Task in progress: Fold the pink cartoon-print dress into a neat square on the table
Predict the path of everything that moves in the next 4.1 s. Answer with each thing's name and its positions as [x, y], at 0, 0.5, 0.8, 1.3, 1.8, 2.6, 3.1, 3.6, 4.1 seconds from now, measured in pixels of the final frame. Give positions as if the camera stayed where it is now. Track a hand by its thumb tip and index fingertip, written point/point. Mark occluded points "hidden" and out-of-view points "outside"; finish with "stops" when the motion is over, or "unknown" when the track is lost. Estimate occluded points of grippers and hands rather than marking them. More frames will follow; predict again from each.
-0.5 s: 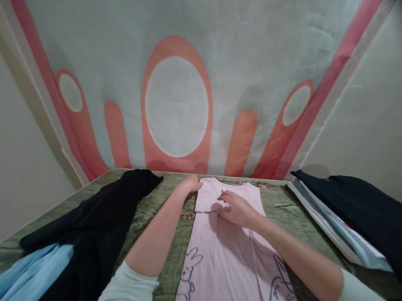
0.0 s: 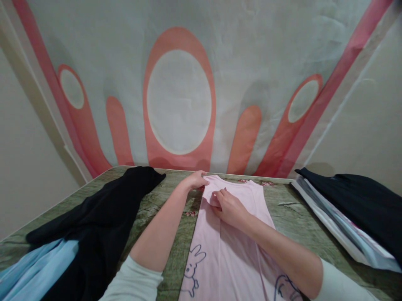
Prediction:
pink cartoon-print dress: [234, 237] [236, 238] [236, 237] [235, 237] [236, 236] [234, 234] [234, 234] [239, 229] [239, 229]
left hand: [210, 183]/[208, 175] [205, 177]/[209, 171] [207, 179]/[207, 177] [210, 182]/[213, 178] [211, 185]/[209, 176] [217, 187]/[214, 178] [209, 183]/[207, 175] [217, 188]/[217, 181] unknown
right hand: [217, 207]/[214, 201] [233, 192]/[229, 187] [234, 199]/[231, 190] [234, 197]/[231, 190] [239, 194]/[240, 182] [225, 205]/[223, 193] [225, 206]/[223, 193] [236, 197]/[228, 190] [224, 212]/[224, 213]

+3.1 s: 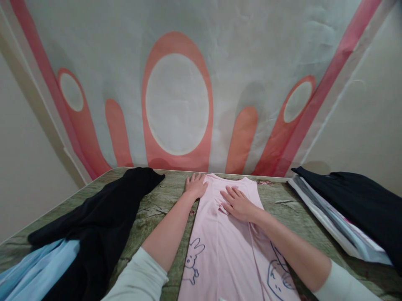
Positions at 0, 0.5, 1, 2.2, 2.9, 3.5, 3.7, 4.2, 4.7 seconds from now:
pink cartoon-print dress: [232, 232] [237, 228] [237, 228] [237, 228] [237, 228] [238, 229] [239, 229] [238, 229] [235, 225]
left hand: [207, 183]/[206, 176] [215, 188]/[215, 181] unknown
right hand: [224, 205]/[222, 193] [234, 196]/[227, 190] [222, 211]/[222, 212] [230, 226]/[226, 229] [242, 200]/[236, 193] [241, 201]/[235, 193] [238, 210]/[231, 196] [235, 217]/[227, 204] [229, 235]/[219, 238]

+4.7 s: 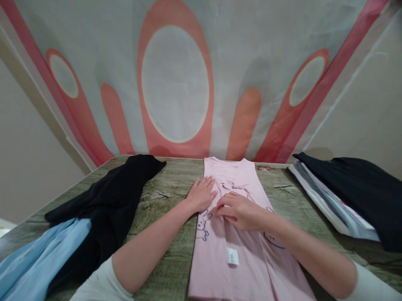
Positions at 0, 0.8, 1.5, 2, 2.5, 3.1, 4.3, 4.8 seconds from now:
pink cartoon-print dress: [232, 207] [232, 207] [239, 225] [237, 221] stops
left hand: [217, 192]/[216, 181] [217, 193]/[216, 181] [218, 193]/[215, 189] [204, 168]/[203, 168] [200, 166]/[199, 166] [203, 167]/[201, 168] [206, 168]/[202, 168] [206, 166]/[204, 165]
right hand: [226, 215]/[217, 218] [235, 259]/[223, 252] [229, 203]/[227, 187] [230, 199]/[226, 185] [236, 187]/[233, 178] stops

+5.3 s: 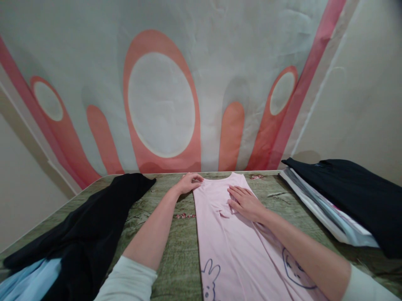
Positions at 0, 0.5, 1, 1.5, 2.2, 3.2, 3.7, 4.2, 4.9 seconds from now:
left hand: [201, 185]/[203, 182] [201, 184]/[197, 182] [198, 182]/[192, 183] [205, 182]/[206, 180] [222, 190]/[224, 185] [202, 182]/[200, 182] [201, 182]/[199, 182] [200, 181]/[199, 181] [210, 183]/[210, 182]

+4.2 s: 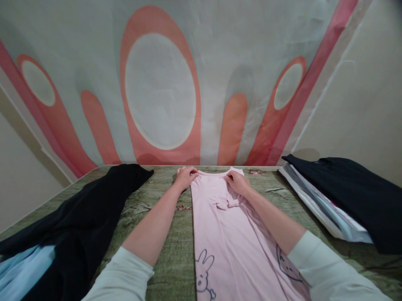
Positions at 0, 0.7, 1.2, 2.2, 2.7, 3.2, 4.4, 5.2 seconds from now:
left hand: [198, 174]/[197, 174] [208, 176]/[208, 175] [224, 192]/[221, 180] [189, 176]/[191, 173] [190, 173]/[191, 174] [195, 175]/[193, 175] [211, 186]/[204, 174] [210, 186]/[204, 173]
right hand: [226, 177]/[227, 179] [228, 178]/[226, 176] [227, 179]/[228, 169] [227, 178]/[230, 179] [224, 176]/[227, 179] [227, 178]/[229, 181] [228, 187]/[224, 183] [225, 205]/[223, 207]

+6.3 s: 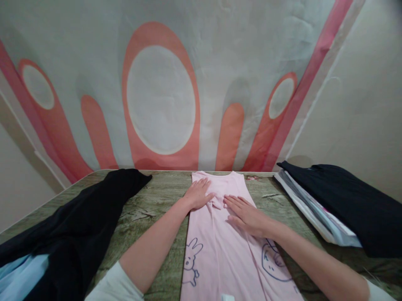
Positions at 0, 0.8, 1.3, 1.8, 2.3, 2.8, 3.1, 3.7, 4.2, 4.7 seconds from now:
pink cartoon-print dress: [225, 229] [224, 230] [225, 230] [225, 229] [227, 231] [232, 235] [233, 236] [230, 227] [223, 226] [222, 225]
left hand: [215, 194]/[212, 182] [227, 199]/[230, 192] [227, 199]/[229, 190] [226, 197]/[227, 182] [218, 219]/[219, 201] [191, 295]/[206, 252] outside [177, 262]/[193, 259] [207, 280]/[211, 281] [234, 285]/[234, 266]
right hand: [230, 218]/[222, 201] [237, 209]/[233, 206] [232, 205]/[230, 207] [239, 212]/[231, 206] [256, 242]/[245, 217] [307, 282]/[279, 272] outside outside [253, 188]/[247, 188] [254, 181]/[253, 180]

